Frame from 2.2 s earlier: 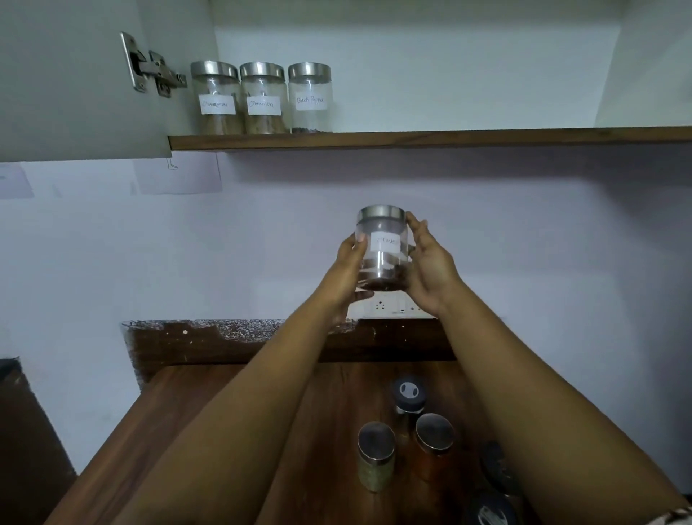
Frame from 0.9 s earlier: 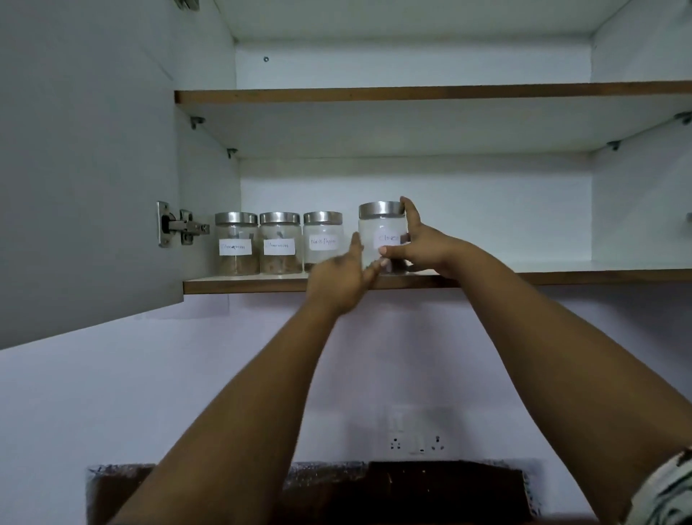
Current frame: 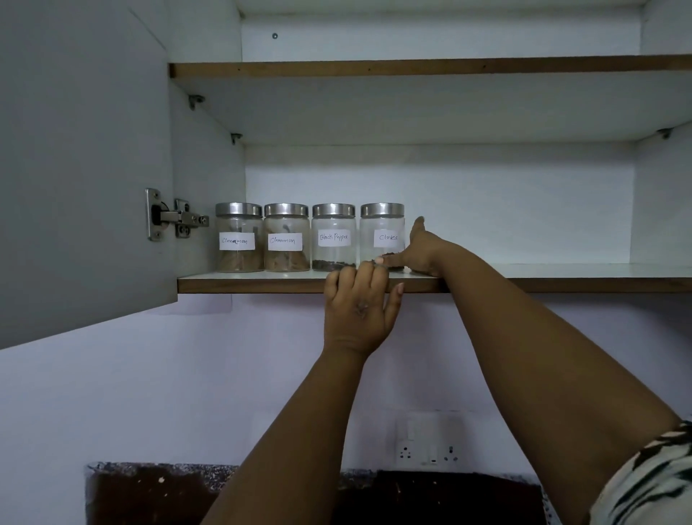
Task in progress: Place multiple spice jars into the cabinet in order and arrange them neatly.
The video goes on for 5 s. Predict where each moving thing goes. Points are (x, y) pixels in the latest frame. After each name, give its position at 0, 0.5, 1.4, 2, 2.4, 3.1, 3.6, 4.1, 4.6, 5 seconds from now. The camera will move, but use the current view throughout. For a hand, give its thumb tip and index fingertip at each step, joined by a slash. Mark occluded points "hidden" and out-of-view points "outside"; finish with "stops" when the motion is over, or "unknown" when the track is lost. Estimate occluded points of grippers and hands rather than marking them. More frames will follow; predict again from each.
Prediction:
left hand: (392, 280)/(373, 277) (395, 285)/(375, 283) outside outside outside outside outside outside outside/(426, 522) outside/(431, 466)
right hand: (376, 259)/(423, 217) (394, 255)/(429, 221) outside outside outside outside outside outside outside outside/(463, 488)

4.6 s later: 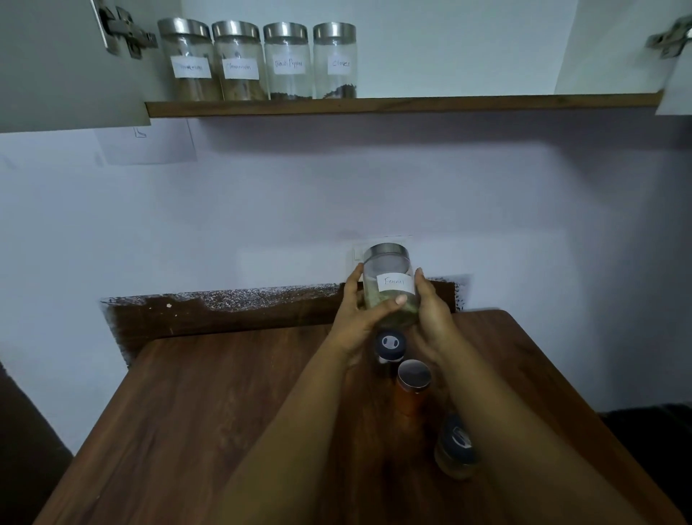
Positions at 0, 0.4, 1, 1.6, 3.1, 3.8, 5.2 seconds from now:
steel-lidded glass jar of green fennel: (389, 285) (392, 251) (425, 142) (429, 21) (379, 64) (377, 64) (374, 78)
left hand: (407, 306)/(368, 267) (401, 291)/(371, 232) (428, 194)/(397, 119) (430, 83)/outside (384, 108)/(343, 97) (376, 97)/(343, 99) (344, 209)/(346, 189)
right hand: (412, 271)/(392, 280) (375, 277)/(392, 246) (398, 173)/(437, 126) (401, 58)/outside (366, 94)/(387, 87) (367, 93)/(393, 85) (420, 206)/(434, 177)

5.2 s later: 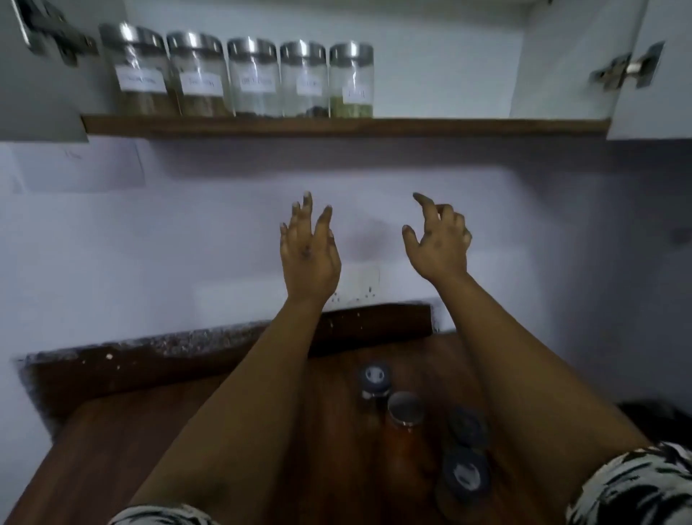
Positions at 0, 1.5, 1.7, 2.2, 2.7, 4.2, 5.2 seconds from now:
steel-lidded jar of red chilli powder: (403, 424) (400, 392) (386, 353) (383, 320) (377, 308) (372, 283) (473, 84)
left hand: (326, 233)/(327, 212) (394, 406)/(370, 377) (390, 371)/(371, 348) (375, 332)/(358, 315) (381, 315)/(357, 292) (387, 320)/(346, 260) (464, 140)/(423, 73)
right hand: (406, 227)/(418, 197) (382, 379)/(398, 374) (392, 312)/(395, 342) (370, 302)/(383, 308) (375, 291)/(369, 305) (390, 271)/(384, 267) (435, 124)/(490, 59)

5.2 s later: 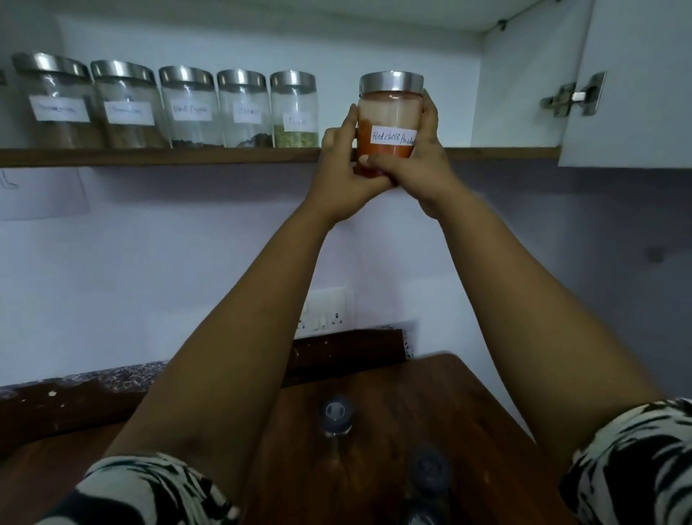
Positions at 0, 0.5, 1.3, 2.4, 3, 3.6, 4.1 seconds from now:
steel-lidded jar of red chilli powder: (389, 123) (383, 69) (346, 117) stops
grey-lidded jar of coriander powder: (423, 515) (423, 515) (423, 515) (423, 515) (423, 515) outside (317, 380)
left hand: (395, 177)/(352, 109) (394, 113)/(366, 64) (332, 146)/(303, 151) (331, 152)/(305, 154) (335, 423)/(305, 389) outside/(378, 484) (317, 378)/(313, 380)
right hand: (362, 161)/(420, 95) (360, 99)/(414, 39) (330, 144)/(355, 129) (357, 134)/(377, 135) (371, 401)/(386, 381) outside/(418, 477) (354, 369)/(364, 372)

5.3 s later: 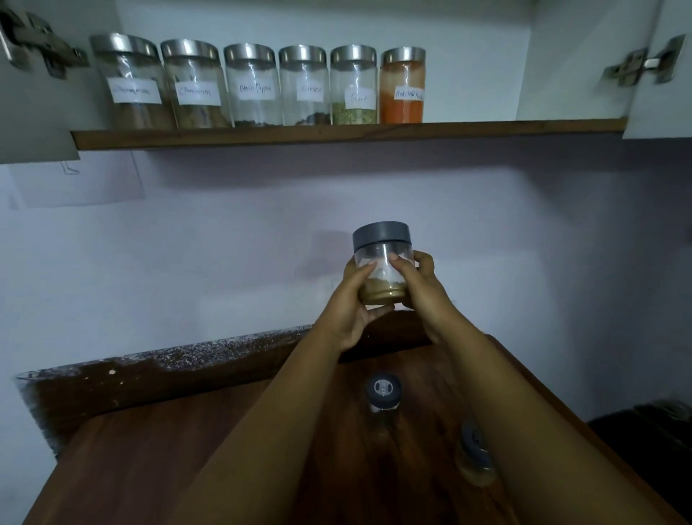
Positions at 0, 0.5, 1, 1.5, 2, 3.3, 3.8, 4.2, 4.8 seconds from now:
grey-lidded jar of coriander powder: (384, 263) (407, 232) (456, 166) (473, 80) (448, 91) hidden hidden (445, 94) (445, 94)
grey-lidded jar of garam masala: (476, 455) (476, 455) hidden hidden hidden hidden (464, 410) (452, 348) (457, 302)
left hand: (384, 265)/(380, 255) (412, 265)/(384, 199) (460, 213)/(434, 125) (461, 116)/(420, 94) (458, 117)/(420, 118) (464, 427)/(444, 401) (455, 423)/(422, 389) (440, 344)/(457, 349) (456, 304)/(440, 283)
right hand: (394, 256)/(397, 253) (416, 229)/(407, 231) (429, 197)/(458, 158) (457, 105)/(483, 80) (438, 115)/(442, 112) unknown

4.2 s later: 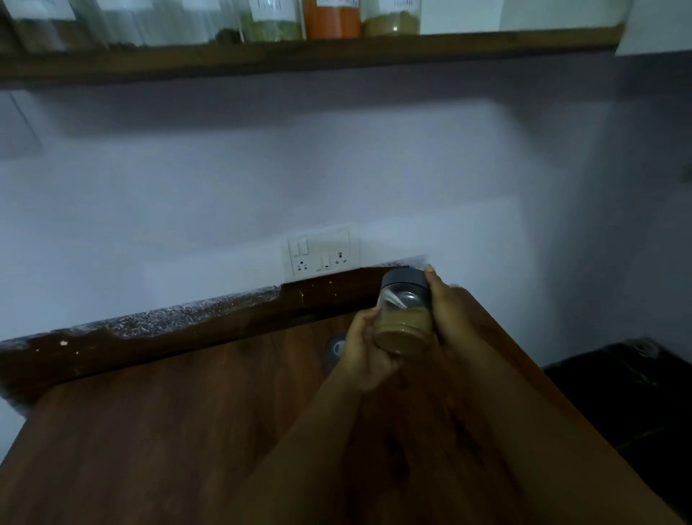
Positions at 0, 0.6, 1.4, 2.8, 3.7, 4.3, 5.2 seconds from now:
grey-lidded jar of garam masala: (403, 312) (404, 265) (398, 255) (446, 186) outside outside outside
left hand: (382, 311)/(405, 314) (399, 269)/(387, 244) (410, 266)/(378, 230) (438, 239)/(402, 147) (423, 51)/(393, 34) (394, 90)/(377, 42) (382, 227)/(349, 178)
right hand: (427, 262)/(413, 286) (419, 241)/(427, 228) (423, 238)/(416, 223) (467, 120)/(437, 142) outside outside (401, 193)/(421, 157)

